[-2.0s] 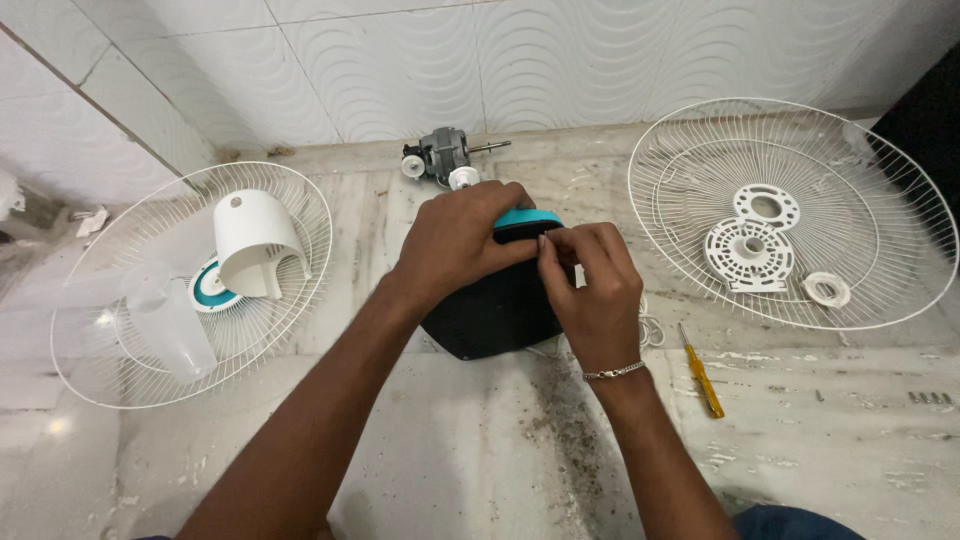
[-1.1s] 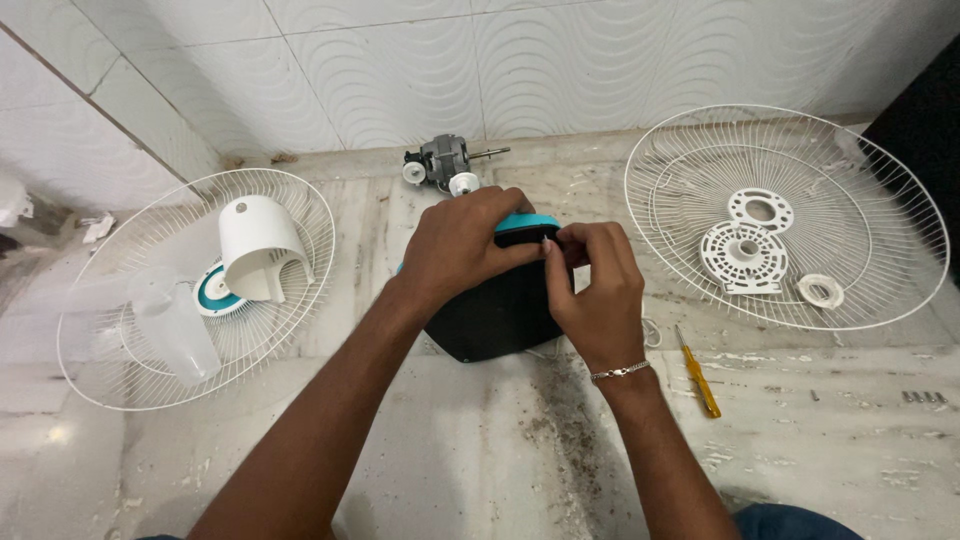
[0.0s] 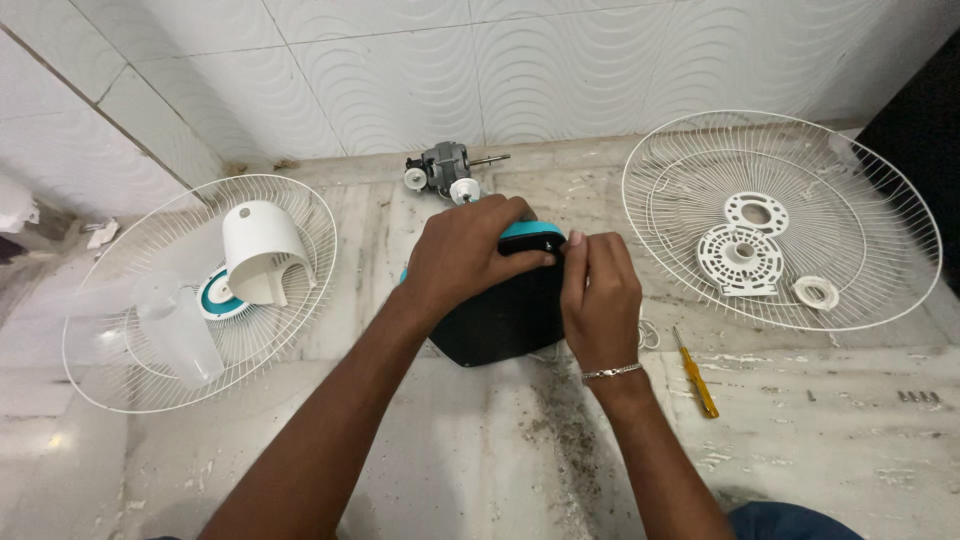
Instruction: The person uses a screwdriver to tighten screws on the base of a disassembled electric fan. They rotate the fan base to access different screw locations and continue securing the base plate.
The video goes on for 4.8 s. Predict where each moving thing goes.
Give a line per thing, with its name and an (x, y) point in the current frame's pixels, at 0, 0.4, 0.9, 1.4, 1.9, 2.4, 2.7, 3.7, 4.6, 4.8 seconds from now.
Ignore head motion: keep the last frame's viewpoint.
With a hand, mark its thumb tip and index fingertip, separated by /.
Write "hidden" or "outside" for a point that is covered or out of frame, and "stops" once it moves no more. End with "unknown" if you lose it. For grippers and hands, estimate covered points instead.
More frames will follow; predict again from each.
yellow screwdriver: (694, 375) (694, 375) (694, 375) (690, 318) (610, 287) (601, 305) (602, 306) (585, 292) stops
right hand: (574, 238)/(572, 253) (709, 234)/(704, 246) (688, 367)/(711, 353) (684, 331)/(696, 317) (593, 290)/(609, 267) (598, 289)/(601, 269) (605, 307)/(602, 293) (587, 296)/(583, 290) (583, 292)/(585, 287) (578, 291)/(587, 285)

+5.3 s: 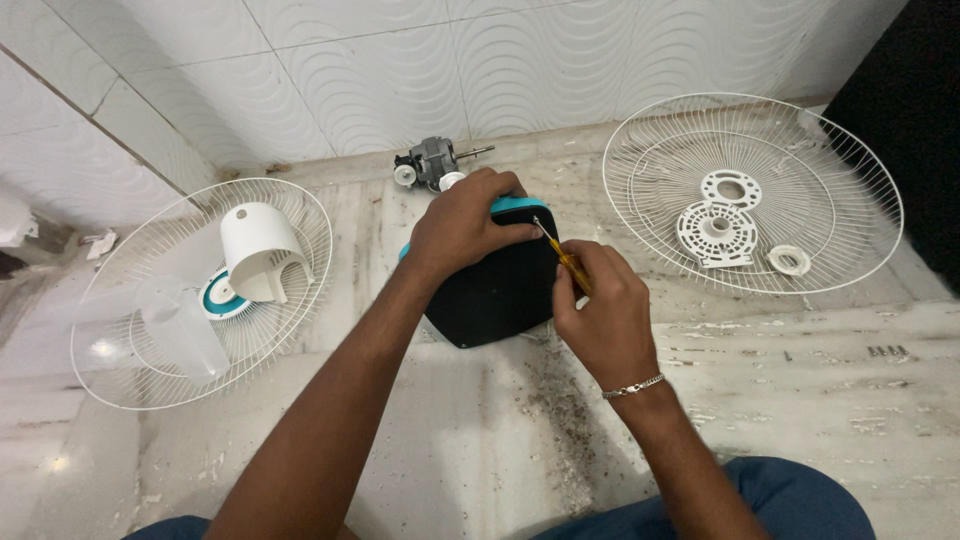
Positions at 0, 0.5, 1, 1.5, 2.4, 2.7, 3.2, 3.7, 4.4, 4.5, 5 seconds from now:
yellow screwdriver: (567, 260) (565, 253) (562, 252) (569, 257) (571, 260) (564, 255) (573, 250) (568, 258) (564, 256) (562, 251) (589, 258)
right hand: (561, 266)/(566, 247) (561, 262)/(574, 255) (554, 260)/(571, 257) (582, 249)/(566, 265) (563, 260)/(575, 250) (553, 262)/(567, 252) (590, 246)/(577, 261) (560, 263)/(571, 250) (561, 257)/(566, 266) (570, 252)/(569, 269) (576, 253)/(589, 247)

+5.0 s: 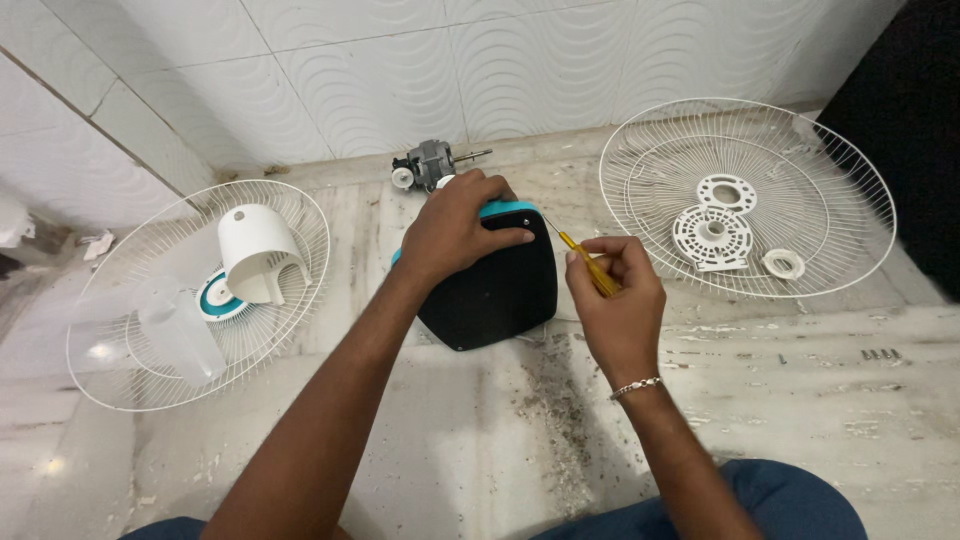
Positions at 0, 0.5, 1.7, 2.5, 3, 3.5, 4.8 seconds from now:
yellow screwdriver: (585, 260) (562, 262) (583, 250) (559, 259) (566, 251) (559, 262) (576, 251)
right hand: (572, 255)/(585, 249) (552, 266)/(563, 253) (571, 249)/(586, 237) (548, 258)/(565, 258) (574, 251)/(576, 261) (547, 262)/(559, 252) (563, 247)/(578, 241)

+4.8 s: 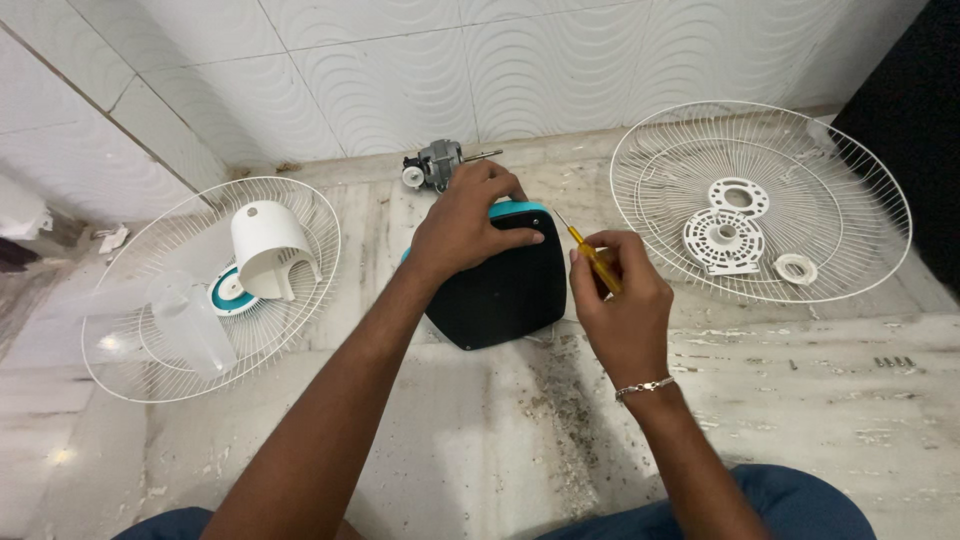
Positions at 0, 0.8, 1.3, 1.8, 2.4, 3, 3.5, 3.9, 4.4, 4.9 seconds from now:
yellow screwdriver: (590, 253) (558, 250) (557, 251) (577, 257) (564, 259) (567, 260) (590, 249) (584, 254) (590, 254) (576, 264)
right hand: (577, 250)/(592, 243) (555, 267)/(566, 265) (563, 253)/(564, 261) (567, 252)/(580, 238) (555, 265)/(562, 247) (559, 257)/(562, 260) (574, 243)/(584, 236) (570, 252)/(583, 239) (576, 251)/(589, 234) (565, 262)/(574, 248)

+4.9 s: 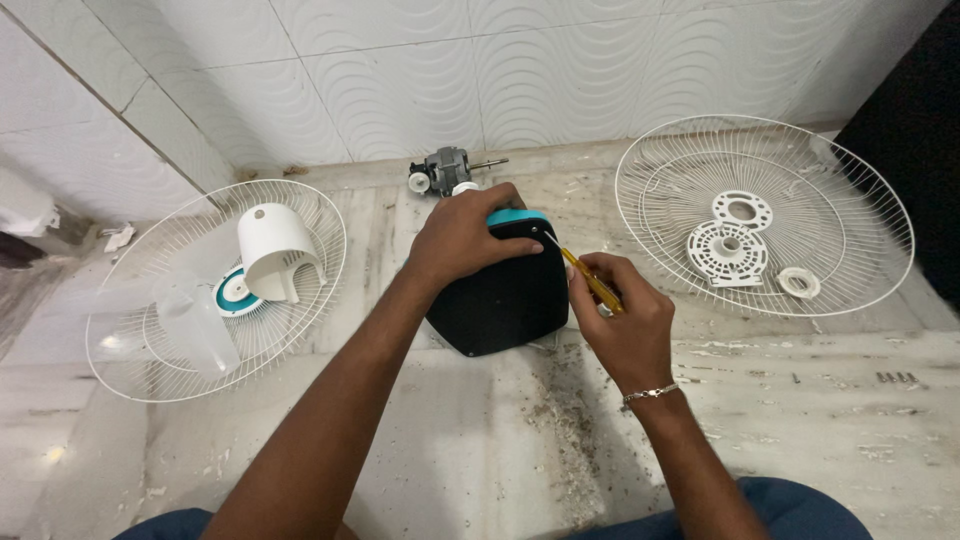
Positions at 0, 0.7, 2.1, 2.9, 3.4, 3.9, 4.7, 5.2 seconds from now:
yellow screwdriver: (585, 273) (572, 274) (576, 270) (566, 265) (596, 259) (579, 267) (569, 269) (566, 262)
right hand: (574, 270)/(584, 257) (564, 276)/(574, 261) (569, 262)/(565, 265) (579, 259)/(574, 265) (582, 257)/(592, 241) (569, 265)/(576, 252) (560, 263)/(563, 272) (568, 259)/(562, 275)

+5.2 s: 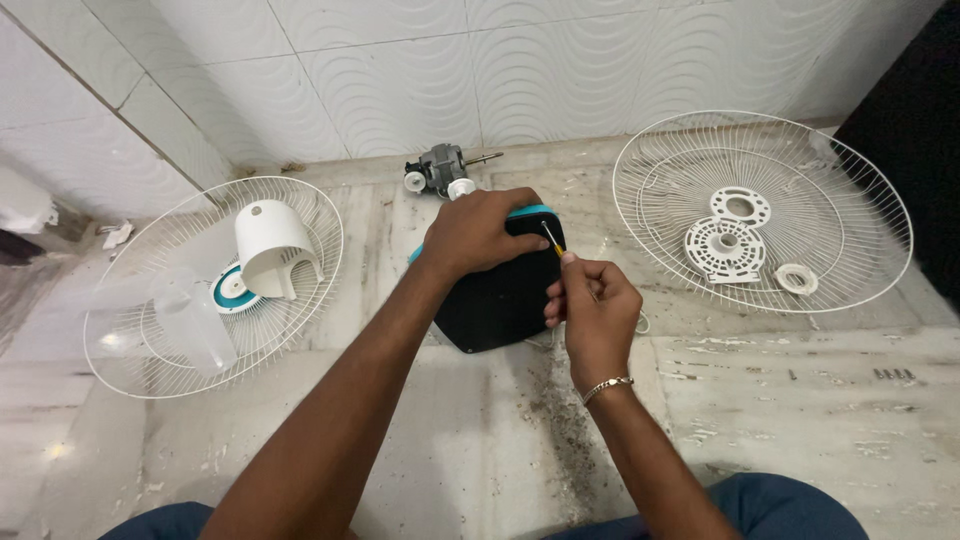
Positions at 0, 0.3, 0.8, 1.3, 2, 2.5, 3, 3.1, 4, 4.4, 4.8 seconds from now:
teal fan base with black bottom plate: (497, 285) (496, 287) (493, 287) (499, 282) (502, 278) (496, 279) (467, 282) (466, 283) (534, 277) stops
yellow screwdriver: (566, 258) (564, 260) (565, 266) (668, 245) (716, 331) (707, 358) (707, 358) (707, 358) hidden hidden hidden
left hand: (543, 248)/(534, 214) (542, 248)/(534, 209) (542, 249)/(532, 212) (544, 246)/(533, 212) (546, 244)/(529, 212) (541, 259)/(523, 215) (465, 254)/(449, 216) (457, 259)/(440, 223) (533, 260)/(443, 187) (516, 331)/(479, 286) (504, 295)/(479, 254)
right hand: (568, 255)/(562, 271) (577, 259)/(565, 269) (579, 263)/(559, 267) (654, 241)/(663, 232) (715, 345)/(728, 337) (709, 315)/(726, 311) (705, 287)/(710, 288) (706, 288)/(712, 289) (620, 304)/(631, 277) stops

